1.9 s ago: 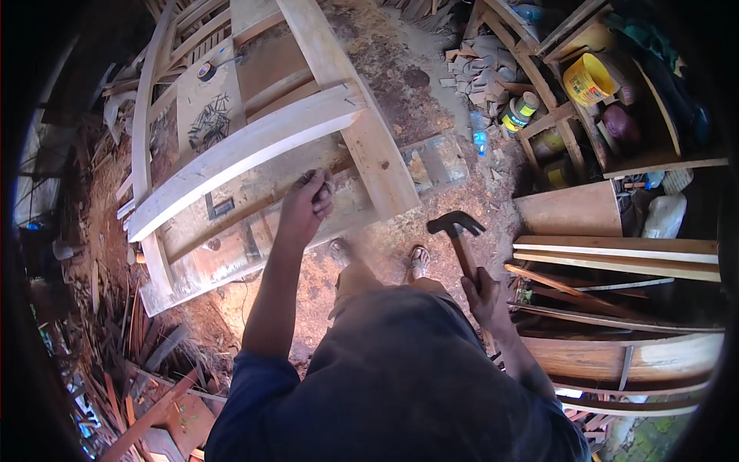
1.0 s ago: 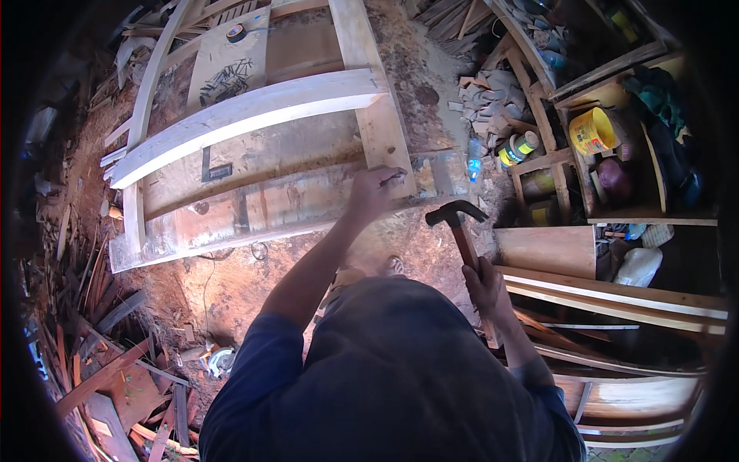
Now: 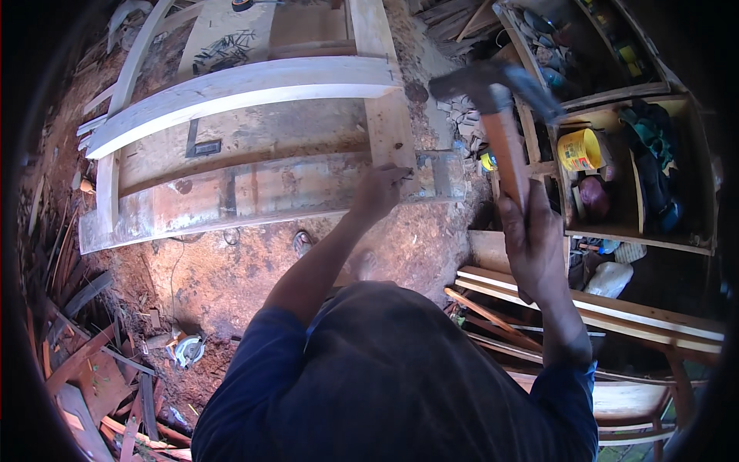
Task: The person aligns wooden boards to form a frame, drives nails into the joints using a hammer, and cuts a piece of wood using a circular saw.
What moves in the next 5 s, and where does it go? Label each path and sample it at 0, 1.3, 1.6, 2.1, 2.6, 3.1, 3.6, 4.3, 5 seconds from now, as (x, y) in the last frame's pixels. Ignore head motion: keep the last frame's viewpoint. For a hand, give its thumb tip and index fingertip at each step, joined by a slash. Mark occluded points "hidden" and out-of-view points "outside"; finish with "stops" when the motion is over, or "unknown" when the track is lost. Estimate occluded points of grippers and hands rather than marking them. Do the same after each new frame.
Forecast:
claw hammer with wooden handle: (506, 150) (473, 180) (643, 136) (495, 205) (470, 222) (431, 183) (426, 176) (456, 196) (435, 191)
handful of small nails: (403, 177) hidden hidden (377, 152) (376, 174) (399, 192) (384, 201) (383, 176) (385, 178)
left hand: (401, 177)/(407, 173) (411, 141)/(422, 135) (395, 143)/(406, 136) (381, 151)/(381, 150) (382, 157)/(381, 166) (398, 180)/(406, 186) (373, 181)/(378, 188) (390, 174)/(391, 171) (383, 179)/(390, 172)
right hand: (495, 204)/(508, 201) (482, 221)/(490, 216) (605, 170)/(584, 175) (491, 238)/(495, 245) (469, 252)/(470, 262) (410, 222)/(425, 218) (409, 222)/(422, 216) (443, 231)/(453, 234) (454, 232)/(466, 227)

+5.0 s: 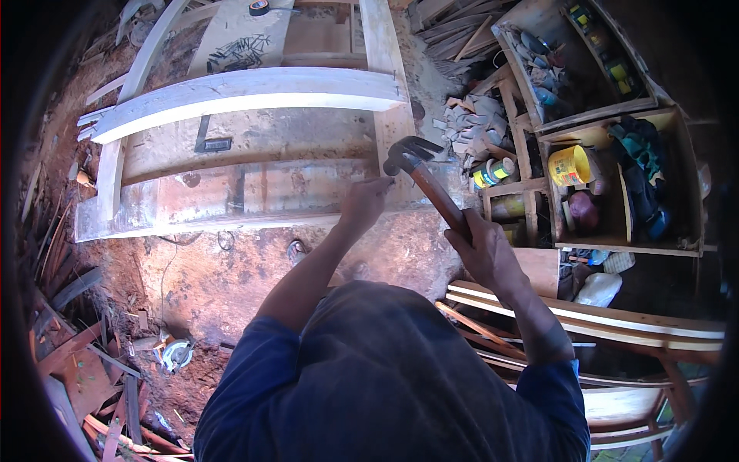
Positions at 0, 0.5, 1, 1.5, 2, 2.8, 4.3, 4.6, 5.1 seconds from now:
claw hammer with wooden handle: (436, 194) (437, 188) (444, 170) (451, 146) (414, 190) (158, 250) (121, 230) (63, 189) (47, 217)
handful of small nails: (386, 185) (389, 184) (388, 184) (304, 239) (239, 308) (110, 203) hidden hidden hidden
left hand: (384, 186)/(391, 179) (386, 187)/(394, 181) (388, 188)/(394, 181) (298, 225)/(307, 230) (231, 295)/(239, 295) (113, 202)/(115, 198) (127, 162)/(132, 161) stops
right hand: (453, 232)/(464, 228) (456, 222)/(466, 218) (464, 211)/(479, 208) (473, 193)/(488, 185) (427, 223)/(440, 220) (161, 283)/(170, 286) (124, 259)/(133, 261) (65, 233)/(78, 224) (60, 240)/(72, 231)

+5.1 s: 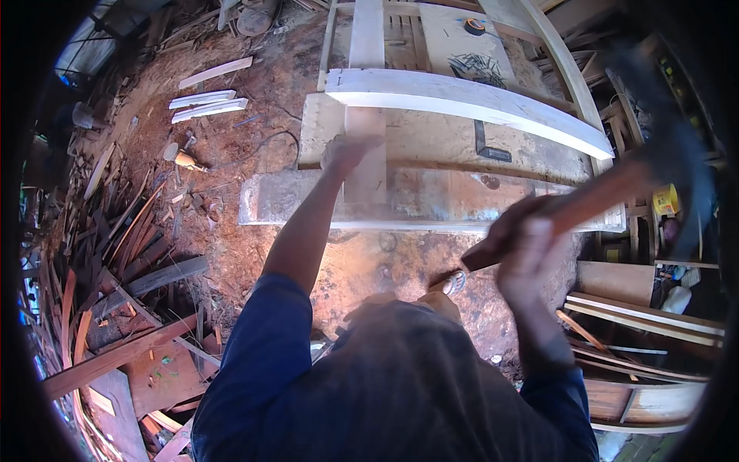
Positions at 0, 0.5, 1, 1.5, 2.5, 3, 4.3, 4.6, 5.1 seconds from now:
claw hammer with wooden handle: (606, 191) (468, 219) (440, 221) (442, 212) (410, 197) (405, 196) (433, 128) (514, 49) (507, 90)
handful of small nails: hidden (321, 155) (350, 175) (339, 175) (343, 181) (343, 181) hidden hidden hidden
left hand: (381, 140)/(361, 144) (323, 141)/(327, 138) (353, 177)/(359, 163) (351, 175)/(346, 165) (352, 183)/(358, 175) (353, 182)/(358, 178) (359, 138)/(348, 130) stops
right hand: (522, 215)/(515, 207) (469, 250)/(475, 259) (450, 255)/(456, 260) (451, 251)/(458, 256) (425, 239)/(441, 240) (422, 234)/(438, 237) (426, 196)/(436, 195) (469, 154)/(472, 171) (438, 180)/(445, 178)

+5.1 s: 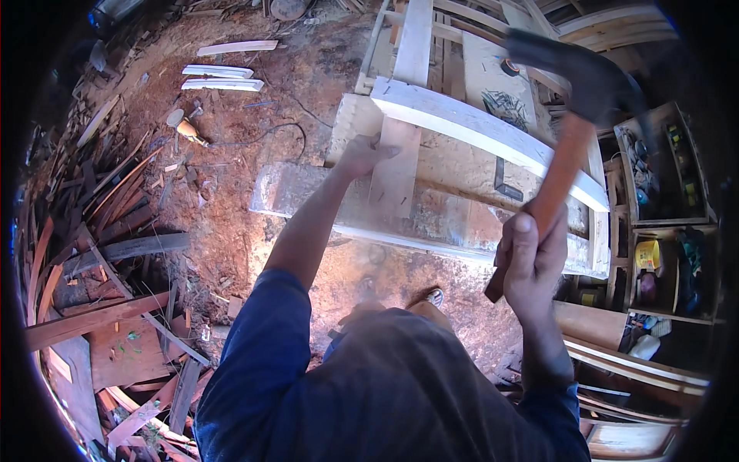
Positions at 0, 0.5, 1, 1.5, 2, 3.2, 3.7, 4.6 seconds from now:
claw hammer with wooden handle: (568, 156) (482, 222) (489, 191) (501, 202) stops
wooden frame of pale boards: (497, 134) (495, 138) (488, 147) (473, 152) (510, 174) (507, 256) (485, 265) (487, 269)
left hand: (398, 152)/(391, 144) (394, 151)/(382, 142) (362, 174)/(347, 166) (410, 166)/(384, 148) (389, 144)/(370, 121) (508, 255)/(512, 231) (480, 270)/(481, 248) (493, 258)/(495, 237)
right hand: (506, 219)/(505, 217) (494, 252)/(502, 254) (519, 194)/(524, 175) (532, 151)/(531, 151) (599, 226)/(594, 220) (581, 202)/(594, 195) (587, 213)/(604, 197) (598, 215)/(599, 199)

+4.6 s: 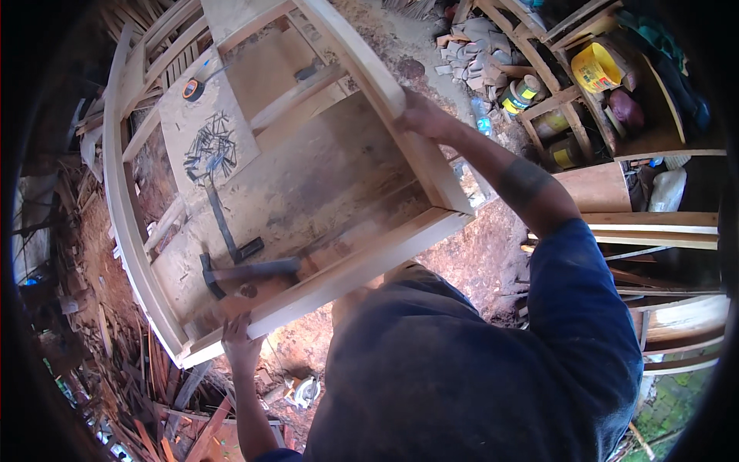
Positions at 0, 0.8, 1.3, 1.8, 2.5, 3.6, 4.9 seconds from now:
claw hammer with wooden handle: (245, 273) (234, 272) (242, 217) (528, 200) (508, 205) (506, 206) (539, 197)
wooden frame of pale boards: (335, 281) (320, 276) (314, 271) (314, 271) (319, 285) (329, 295) (311, 294)
left hand: (265, 330)/(250, 315) (263, 333)/(247, 313) outside (457, 413)/(446, 433) (444, 242)/(469, 213) (454, 239)/(474, 210) (437, 239)/(461, 214)
right hand: (399, 122)/(396, 90) (260, 270)/(257, 255) (296, 266)/(307, 244) (518, 228)/(517, 236) (513, 229)/(513, 234) (512, 227)/(511, 234) (563, 214)/(557, 226)

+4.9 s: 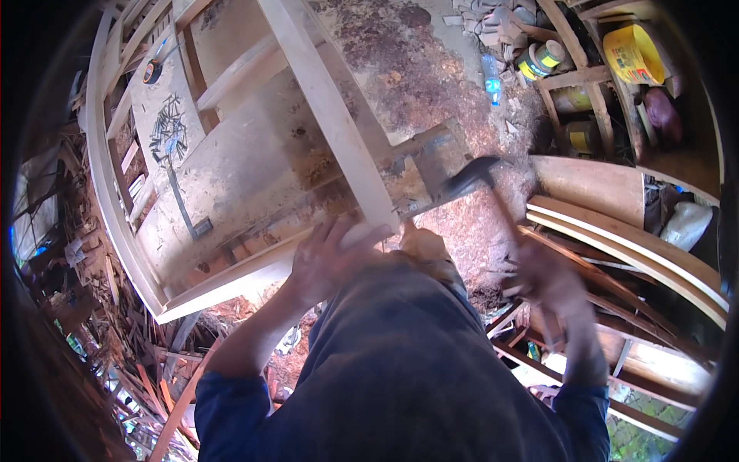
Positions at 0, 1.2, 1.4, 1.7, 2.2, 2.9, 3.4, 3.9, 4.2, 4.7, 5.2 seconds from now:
claw hammer with wooden handle: (502, 214) (631, 195) (453, 250) (575, 213) (454, 249) (606, 191) (539, 204) (423, 253) (554, 216) (413, 250) (452, 296)
wooden frame of pale boards: (271, 263) (262, 271) (259, 269) (256, 273) (257, 270) (251, 269) (251, 266) (245, 273) (245, 272) (245, 276) (265, 282)
left hand: (356, 249)/(384, 225) (320, 260)/(310, 234) (318, 258)/(308, 234) (316, 260)/(307, 240) (318, 259)/(306, 238) (310, 257)/(298, 246) (310, 255)/(296, 245) (308, 257)/(294, 245) (308, 259)/(294, 244) (306, 259)/(293, 237) (273, 191)/(280, 176)
right hand: (532, 243)/(523, 253) (613, 213)/(600, 229) (528, 260)/(519, 260) (550, 242)/(535, 255) (465, 276)/(466, 288) (589, 200)/(579, 215) (524, 215)/(512, 217) (504, 244)/(493, 247) (545, 230)/(529, 251) (433, 272)/(433, 270) (441, 309)/(428, 314)

